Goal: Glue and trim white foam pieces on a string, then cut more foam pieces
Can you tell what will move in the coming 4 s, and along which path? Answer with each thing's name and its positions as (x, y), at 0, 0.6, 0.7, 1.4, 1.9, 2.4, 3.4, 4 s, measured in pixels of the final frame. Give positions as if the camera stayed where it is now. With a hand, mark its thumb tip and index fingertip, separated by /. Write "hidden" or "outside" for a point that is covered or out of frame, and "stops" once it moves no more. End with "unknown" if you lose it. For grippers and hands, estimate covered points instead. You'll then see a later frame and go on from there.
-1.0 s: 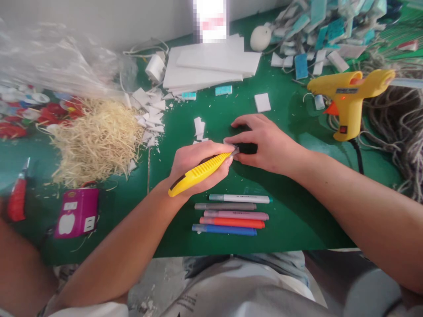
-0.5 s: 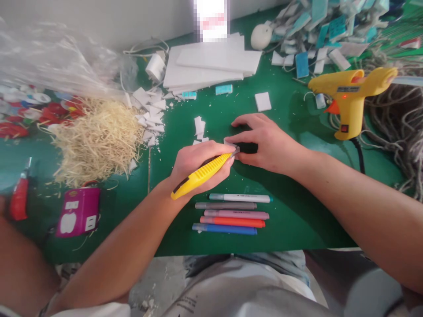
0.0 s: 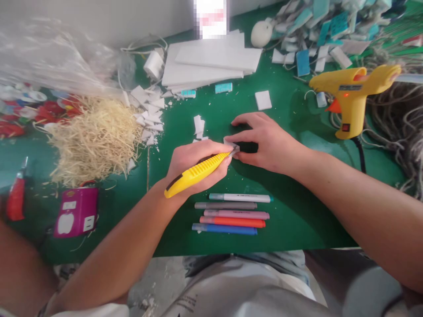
yellow utility knife: (198, 173) (196, 176) (197, 176) (192, 178) (188, 179) (189, 180) (181, 180) (195, 170)
left hand: (228, 156)/(235, 156) (228, 157)/(233, 157) (228, 157)/(233, 157) (225, 158)/(230, 160) (223, 159)/(227, 161) (223, 160)/(228, 162) (217, 158)/(221, 161) (228, 156)/(230, 151)

